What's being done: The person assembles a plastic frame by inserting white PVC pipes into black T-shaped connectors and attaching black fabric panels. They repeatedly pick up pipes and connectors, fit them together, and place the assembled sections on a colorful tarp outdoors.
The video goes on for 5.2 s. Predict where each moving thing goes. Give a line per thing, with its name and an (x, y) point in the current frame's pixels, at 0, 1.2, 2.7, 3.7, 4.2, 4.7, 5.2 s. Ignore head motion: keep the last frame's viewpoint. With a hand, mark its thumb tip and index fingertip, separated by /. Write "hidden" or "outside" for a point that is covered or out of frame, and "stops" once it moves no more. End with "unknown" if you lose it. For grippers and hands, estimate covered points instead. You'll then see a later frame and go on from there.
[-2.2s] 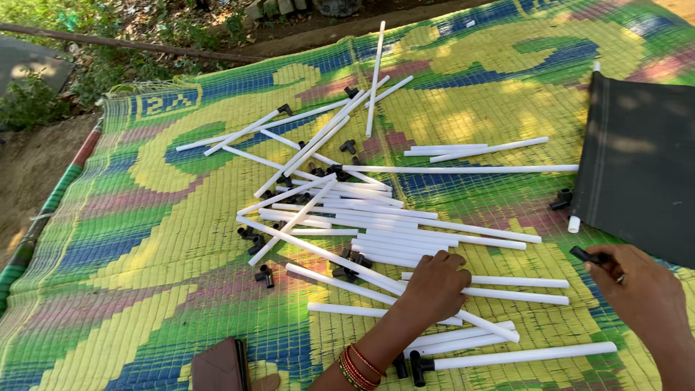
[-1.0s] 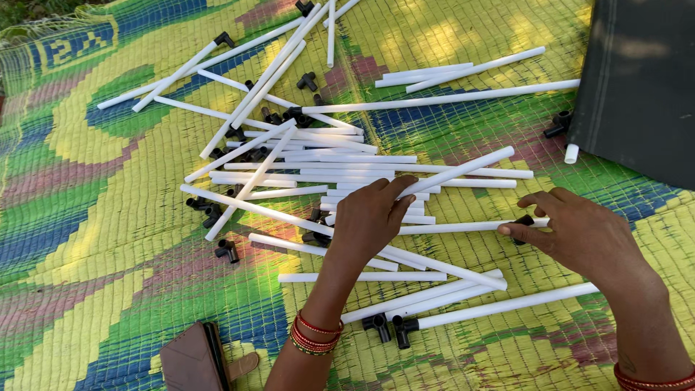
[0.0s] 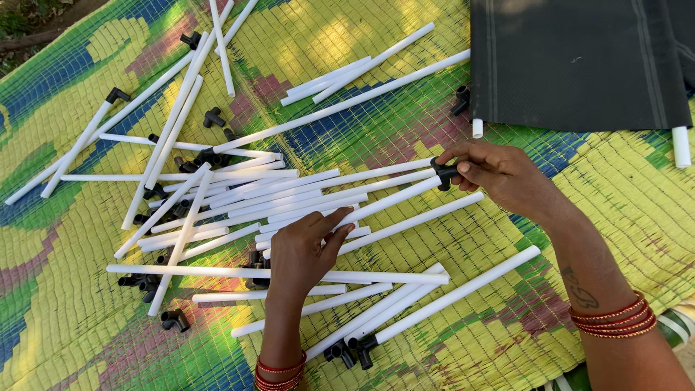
white PVC pipe: (356, 215) (355, 219) (351, 217) (354, 214) (353, 214) (347, 218) (340, 225)
black plastic pipe connector: (445, 173) (435, 165) (436, 169) (439, 168) (437, 168) (438, 177) (434, 183)
left hand: (352, 227)/(350, 209) (351, 230)/(349, 213) (349, 227)/(346, 211) (351, 224)/(346, 208) (348, 227)/(342, 217) (342, 231)/(337, 214) (340, 235)/(335, 218)
right hand: (458, 168)/(441, 164) (436, 170)/(432, 160) (444, 161)/(437, 148) (443, 165)/(433, 155) (442, 169)/(430, 163) (442, 177)/(425, 172) (437, 183)/(420, 178)

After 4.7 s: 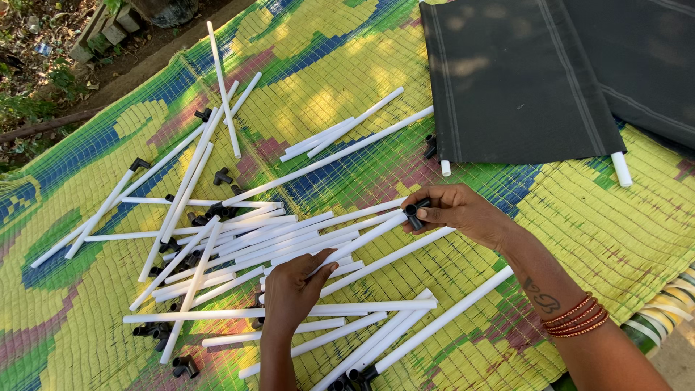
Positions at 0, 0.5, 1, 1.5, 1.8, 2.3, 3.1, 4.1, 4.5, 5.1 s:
white PVC pipe: (339, 254) (332, 260) (337, 251) (339, 257) (338, 256) (335, 260) (338, 262) (379, 285) (370, 267) (375, 265)
black plastic pipe connector: (416, 212) (414, 217) (426, 197) (429, 196) (421, 199) (422, 210) (413, 212) (499, 253) (465, 212) (455, 199)
left hand: (335, 266)/(329, 251) (332, 269)/(327, 254) (332, 265)/(327, 252) (336, 269)/(331, 251) (335, 268)/(330, 250) (336, 268)/(331, 252) (339, 268)/(333, 252) (375, 297)/(374, 274) (367, 281)/(362, 258) (371, 278)/(364, 260)
right hand: (418, 211)/(404, 207) (415, 217)/(401, 213) (429, 193)/(416, 195) (425, 199)/(418, 198) (414, 208)/(406, 207) (410, 225)/(398, 215) (398, 227)/(387, 207) (421, 183)/(412, 198) (452, 161)/(426, 198) (431, 180)/(441, 202)

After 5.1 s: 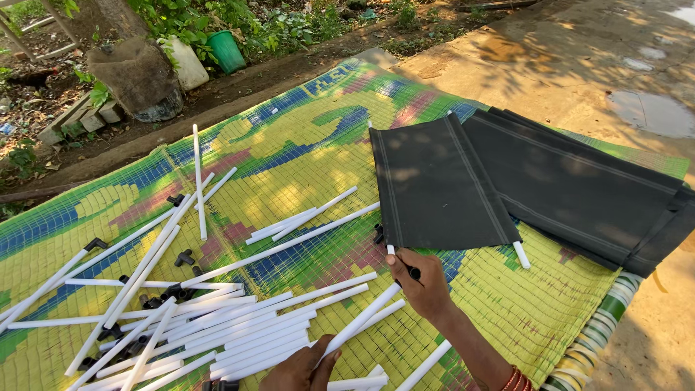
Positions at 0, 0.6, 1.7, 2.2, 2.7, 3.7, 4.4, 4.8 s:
white PVC pipe: (340, 339) (317, 338) (338, 356) (341, 360) (344, 364) (314, 355) (367, 300) (373, 299)
black plastic pipe connector: (410, 274) (388, 273) (415, 298) (419, 309) (423, 319) (402, 321) hidden hidden
left hand: (336, 352)/(330, 334) (320, 341)/(314, 326) (335, 361)/(326, 359) unknown
right hand: (390, 256)/(399, 276) (378, 259)/(380, 265) (405, 234)/(378, 259) (410, 235)/(378, 261) (406, 245)/(375, 272) (318, 372)/(310, 344) (387, 308)/(383, 292) (389, 307)/(386, 293)

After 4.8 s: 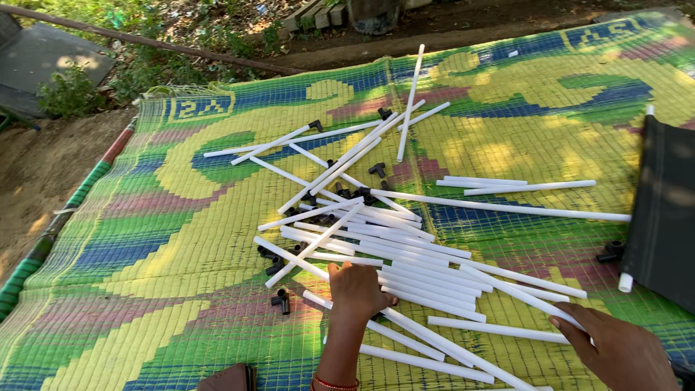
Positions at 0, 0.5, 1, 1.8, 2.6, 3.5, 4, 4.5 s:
white PVC pipe: (545, 307) (544, 303) (540, 306) (544, 328) (554, 328) (547, 326) (548, 327) (531, 335)
black plastic pipe connector: hidden (671, 369) (671, 371) outside outside outside outside outside
black plastic pipe connector: hidden (373, 298) (398, 299) (429, 267) (420, 268) (421, 259) (433, 267) (424, 280)
left hand: (395, 301)/(370, 292) (377, 308)/(374, 293) (406, 316)/(403, 298) (431, 277)/(438, 256) (420, 267)/(439, 258) (419, 253)/(427, 258) (432, 256)/(425, 274) (432, 256)/(418, 281)
right hand: (566, 328)/(564, 312) (542, 309)/(545, 301) (541, 313)/(548, 307) (543, 333)/(538, 329) (544, 331)/(545, 328) (540, 330)/(534, 318) (540, 330)/(537, 319) (525, 344)/(524, 331)

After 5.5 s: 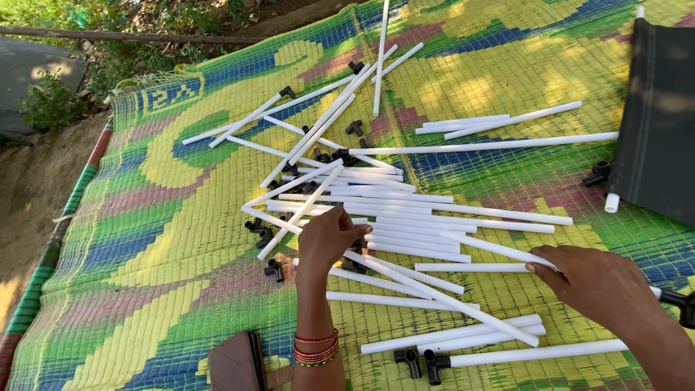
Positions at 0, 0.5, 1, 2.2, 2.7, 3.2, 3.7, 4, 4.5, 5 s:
white PVC pipe: (546, 263) (544, 265) (538, 266) (525, 267) (512, 271) (534, 265) (539, 261) outside (579, 226) (554, 230)
black plastic pipe connector: (681, 305) (671, 308) (670, 308) (667, 318) (653, 318) (683, 318) (679, 323) (674, 346) outside (683, 278)
black plastic pipe connector: (358, 230) (372, 219) stops
black plastic pipe connector: hidden (351, 254) (353, 246) (394, 211) (404, 212) (413, 220) (417, 230) stops
left hand: (369, 231)/(345, 236) (359, 254)/(335, 249) (359, 250)/(347, 244) (392, 216)/(388, 211) (408, 219)/(411, 211) (403, 214)/(417, 218) (407, 225)/(423, 222) (406, 223)/(422, 221) (410, 225)/(423, 225) (406, 224)/(417, 225)
right hand: (536, 271)/(538, 261) (535, 273)/(536, 259) (533, 276)/(535, 264) (515, 275)/(515, 256) (510, 280)/(506, 266) (525, 274)/(527, 256) (535, 266)/(538, 257) outside/(670, 204) (574, 232)/(578, 221) (551, 238)/(551, 223)

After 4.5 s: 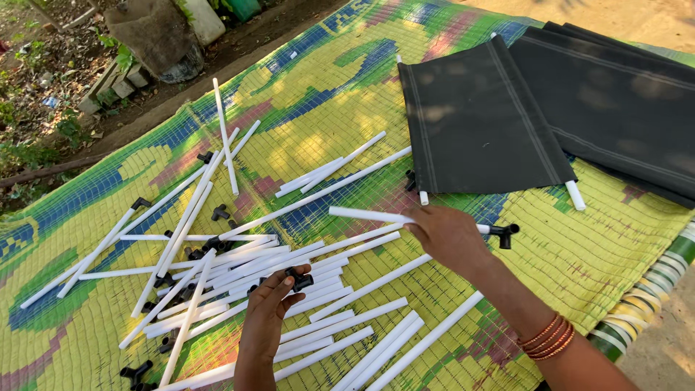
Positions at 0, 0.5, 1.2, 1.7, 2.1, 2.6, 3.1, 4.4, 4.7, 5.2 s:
white PVC pipe: (410, 220) (403, 229) (419, 222) (421, 224) (423, 221) (422, 223) (421, 223) (392, 257) (388, 262) (381, 265)
black plastic pipe connector: (504, 234) (489, 227) (500, 226) (499, 230) (502, 229) (501, 230) (501, 230) (484, 248) (480, 254) (471, 265)
black plastic pipe connector: (299, 279) (300, 280) (303, 278) (300, 281) (315, 277) (333, 277) (362, 288) (291, 275) (292, 276) (289, 271)
left hand: (288, 277)/(302, 271) (289, 277)/(302, 273) (290, 275)/(306, 269) (285, 275)/(305, 273) (300, 270)/(317, 269) (322, 274)/(333, 267) (353, 291)/(361, 282) (288, 275)/(293, 264) (288, 277)/(293, 265) (290, 273)/(293, 259)
right hand: (408, 226)/(409, 217) (404, 236)/(400, 225) (416, 225)/(412, 217) (415, 226)/(416, 219) (416, 224)/(415, 216) (415, 226)/(420, 222) (415, 227)/(422, 226) (389, 263)/(378, 251) (385, 269)/(373, 254) (377, 273)/(366, 259)

